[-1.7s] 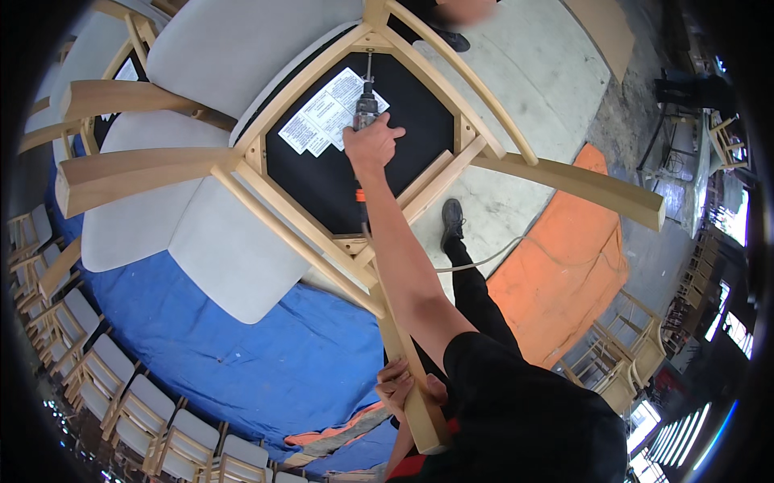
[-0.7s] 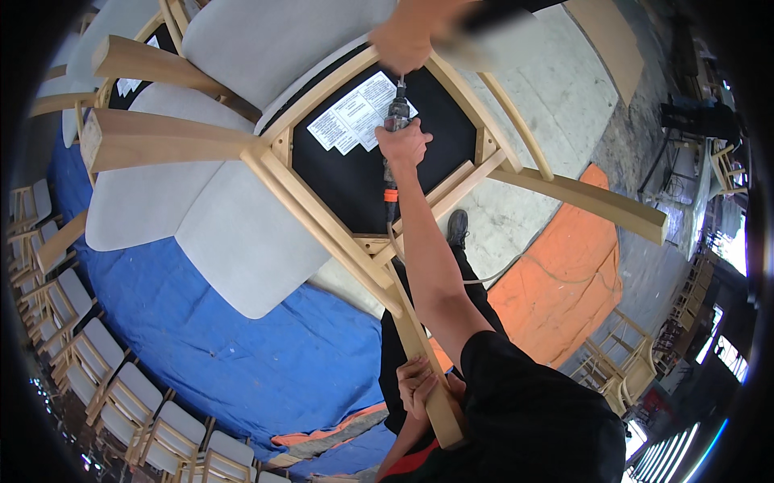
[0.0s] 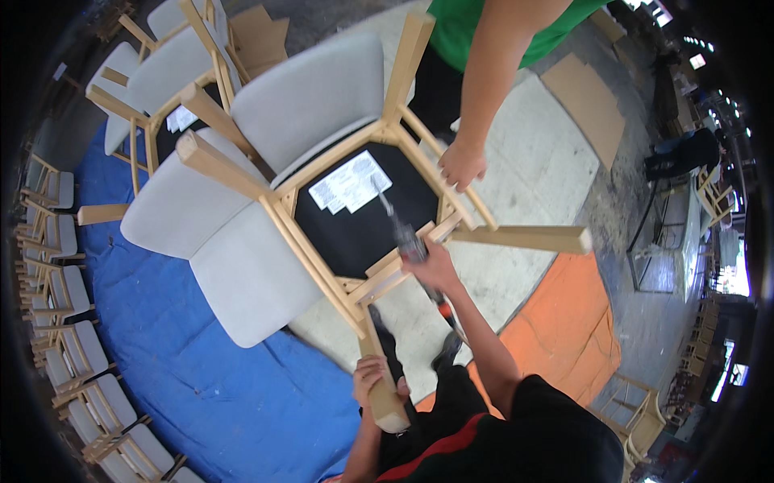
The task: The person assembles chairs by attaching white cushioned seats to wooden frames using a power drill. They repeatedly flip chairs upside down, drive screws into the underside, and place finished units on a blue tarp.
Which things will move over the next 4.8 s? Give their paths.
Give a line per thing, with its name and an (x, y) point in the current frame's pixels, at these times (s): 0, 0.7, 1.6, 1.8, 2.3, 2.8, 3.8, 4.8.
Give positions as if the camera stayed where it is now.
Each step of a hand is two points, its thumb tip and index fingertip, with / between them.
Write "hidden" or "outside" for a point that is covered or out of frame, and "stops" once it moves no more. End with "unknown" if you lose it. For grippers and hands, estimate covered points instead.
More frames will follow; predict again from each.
corded power drill: (411, 248) (507, 434) (446, 299) (444, 270) (429, 254) (439, 259) stops
wooden chair with white cushions: (363, 211) (452, 270) hidden hidden hidden hidden hidden hidden
wooden chair with white cushions: (308, 103) (308, 103) (308, 103) (317, 173) (332, 171) (333, 158) (378, 212) (474, 343)
wooden chair with white cushions: (224, 248) (224, 248) (224, 248) (224, 248) (220, 243) (242, 261) (202, 261) (202, 261)
left hand: (404, 374)/(385, 373) (510, 406)/(493, 408) (230, 121)/(215, 83) (241, 104)/(229, 74) (244, 306)/(258, 310) (274, 323)/(285, 321) (310, 172)/(282, 195) (403, 357)/(386, 360)
right hand: (411, 266)/(425, 248) (501, 439)/(502, 430) (441, 304)/(452, 298) (438, 276)/(450, 270) (434, 255)/(441, 257) (382, 215)/(381, 218) (396, 106)/(409, 99) (519, 266)/(523, 262)

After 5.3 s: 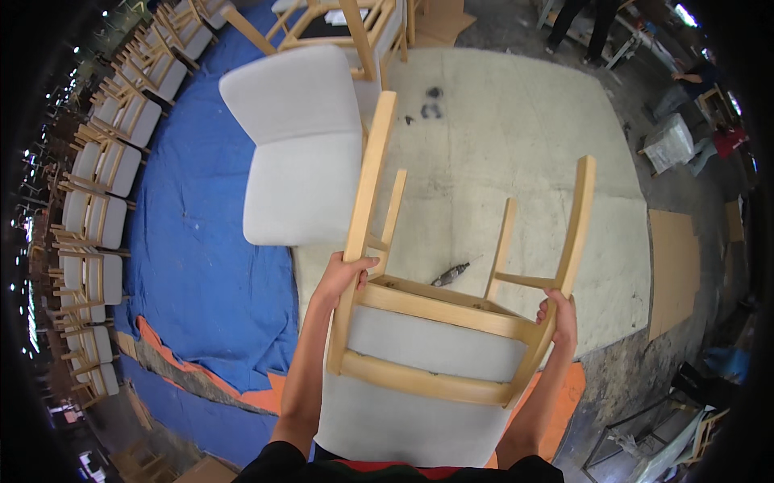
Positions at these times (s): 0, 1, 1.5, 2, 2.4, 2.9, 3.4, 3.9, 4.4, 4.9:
corded power drill: (451, 274) (451, 274) (451, 274) (451, 274) (451, 274) (451, 274) (464, 275) (463, 320) (228, 408) (262, 183)
wooden chair with white cushions: (429, 332) (278, 191) (292, 202) (299, 194) (295, 181) stops
left hand: (375, 260)/(365, 265) (153, 235)/(175, 233) (194, 278)/(213, 290) (223, 260)/(227, 276) (218, 230)/(209, 239) (181, 246)/(192, 245) (253, 343)/(250, 348) (383, 350)/(376, 337) (208, 347)/(206, 377) (137, 256)/(125, 245)
right hand: (549, 290)/(550, 292) (380, 193)/(367, 200) (360, 275)/(359, 282) (375, 254)/(376, 252) (348, 244)/(349, 244) (392, 240)/(390, 249) (450, 273)/(465, 281) (451, 336)/(457, 322) (267, 436)/(268, 393) (252, 205)/(274, 181)

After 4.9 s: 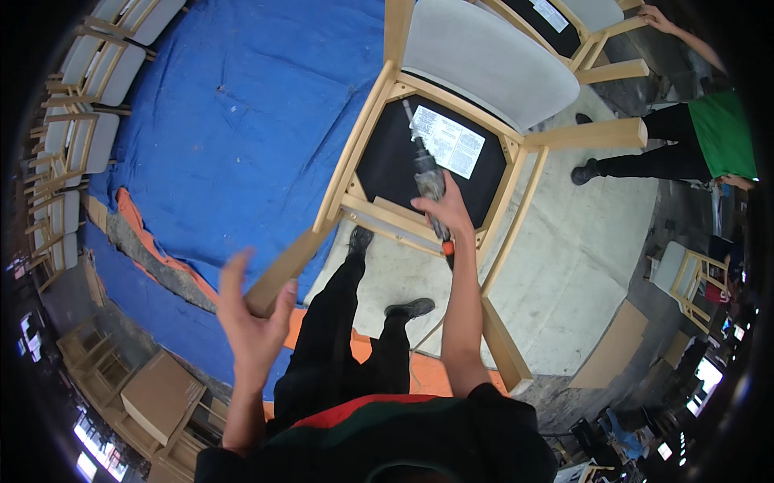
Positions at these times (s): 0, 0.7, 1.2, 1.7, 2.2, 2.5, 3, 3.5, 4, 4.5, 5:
corded power drill: (428, 179) (427, 162) (426, 158) (425, 157) (420, 155) (420, 155) (426, 164) (463, 174) (460, 172) stops
wooden chair with white cushions: (432, 167) (431, 158) (431, 155) (432, 153) (430, 150) (434, 150) (449, 151) (484, 166) (482, 168) (494, 167) (507, 164)
left hand: (284, 287)/(252, 260) (281, 280)/(272, 273) (282, 280)/(276, 277) (290, 291)/(283, 292) (285, 296)/(281, 295) (289, 297)/(283, 296) (290, 289)/(283, 288) (284, 303)/(279, 288) (268, 301)/(265, 296) (273, 297)/(270, 293) (271, 302)/(272, 298)
right hand: (416, 208)/(434, 176) (418, 178)/(435, 158) (415, 174)/(436, 154) (413, 174)/(432, 156) (409, 172)/(433, 158) (409, 171)/(434, 156) (408, 180)/(434, 163) (448, 163)/(452, 178) (446, 159)/(449, 173) stops

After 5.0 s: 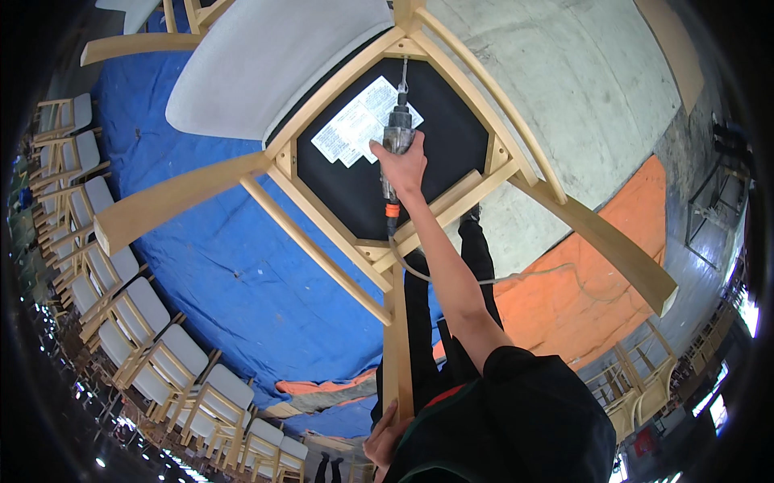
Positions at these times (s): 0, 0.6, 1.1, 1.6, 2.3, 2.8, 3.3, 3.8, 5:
corded power drill: (397, 139) (396, 139) (423, 174) (518, 333) (522, 324) (526, 310) (545, 237) (569, 232) outside
wooden chair with white cushions: (392, 150) (375, 172) (369, 410) (373, 187) (583, 64) hidden hidden hidden hidden
wooden chair with white cushions: (266, 66) (266, 66) (266, 66) (266, 66) (266, 66) (266, 66) (325, 90) (355, 148) (305, 288)
left hand: (410, 424)/(408, 421) (410, 425)/(409, 421) (415, 413)/(406, 408) (361, 253)/(363, 256) (608, 209)/(604, 203) (377, 124)/(375, 120) (241, 64)/(208, 53) (254, 141)/(211, 138) (264, 351)/(246, 372)
right hand: (373, 144)/(399, 138) (370, 144)/(401, 139) (399, 196)/(425, 170) (506, 346)/(521, 333) (516, 340)/(525, 330) (508, 322)/(520, 314) (532, 255)/(549, 243) (556, 241)/(572, 230) (293, 24)/outside

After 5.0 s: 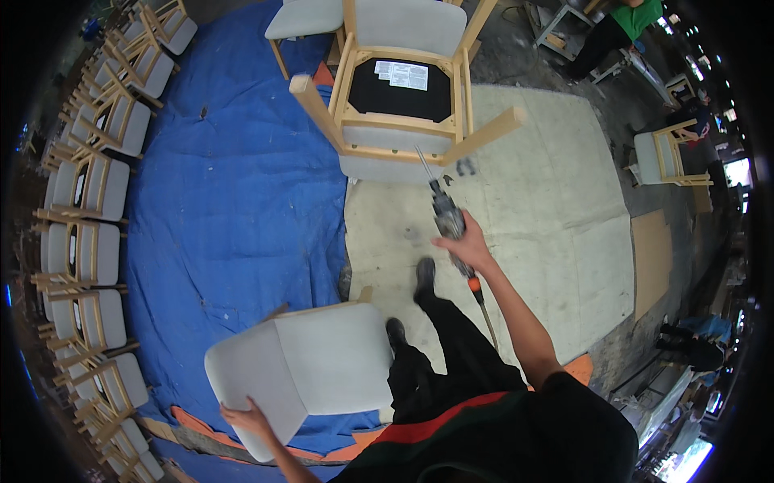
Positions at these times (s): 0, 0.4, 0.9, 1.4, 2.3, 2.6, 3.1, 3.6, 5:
corded power drill: (450, 223) (394, 104) (390, 92) (390, 91) (391, 91) (390, 90) (426, 92) stops
wooden chair with white cushions: (308, 368) (289, 285) stops
wooden chair with white cushions: (400, 92) (400, 92) (404, 86) (403, 85) (404, 81) (403, 80) (408, 78) (410, 76) (412, 70)
left hand: (251, 394)/(226, 400) (275, 98)/(268, 97) (285, 90)/(291, 101) (289, 89)/(290, 102) (298, 83)/(289, 103) (293, 84)/(288, 103) (294, 82)/(292, 99) (289, 85)/(296, 97) (286, 85)/(292, 97)
right hand: (438, 242)/(454, 219) (386, 112)/(400, 103) (384, 99)/(397, 95) (386, 98)/(398, 93) (390, 101)/(401, 92) (387, 101)/(400, 91) (414, 87)/(423, 97) stops

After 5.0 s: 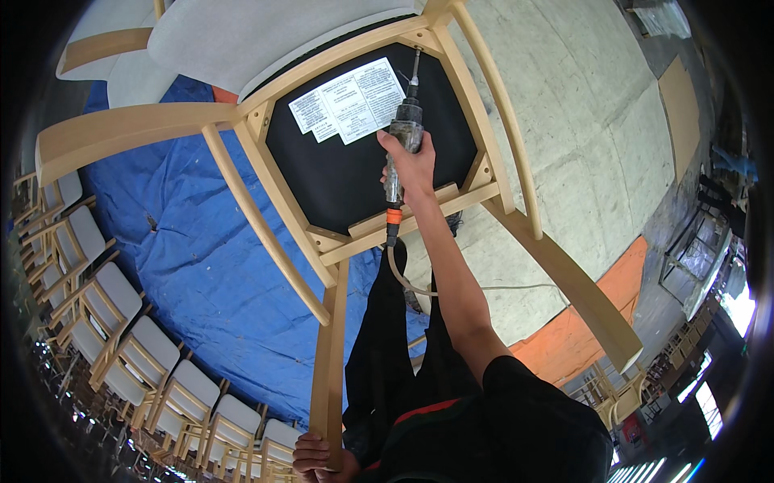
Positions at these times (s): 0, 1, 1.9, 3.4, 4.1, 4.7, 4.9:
corded power drill: (405, 133) (383, 131) (478, 330) (499, 219) (508, 227) (508, 227) hidden
wooden chair with white cushions: (371, 140) (372, 148) (361, 152) (361, 152) (449, 139) (487, 121) (438, 119)
left hand: (317, 475)/(327, 463) (321, 477)/(326, 464) (259, 400)/(261, 356) (321, 226)/(336, 281) (536, 229)/(522, 245) (371, 245)/(374, 263) (377, 239)/(382, 250)
right hand: (381, 134)/(402, 139) (351, 127)/(390, 131) (466, 353)/(485, 320) (488, 223)/(496, 212) (601, 294)/(601, 296) (643, 233)/(633, 240) (621, 187)/(612, 196)

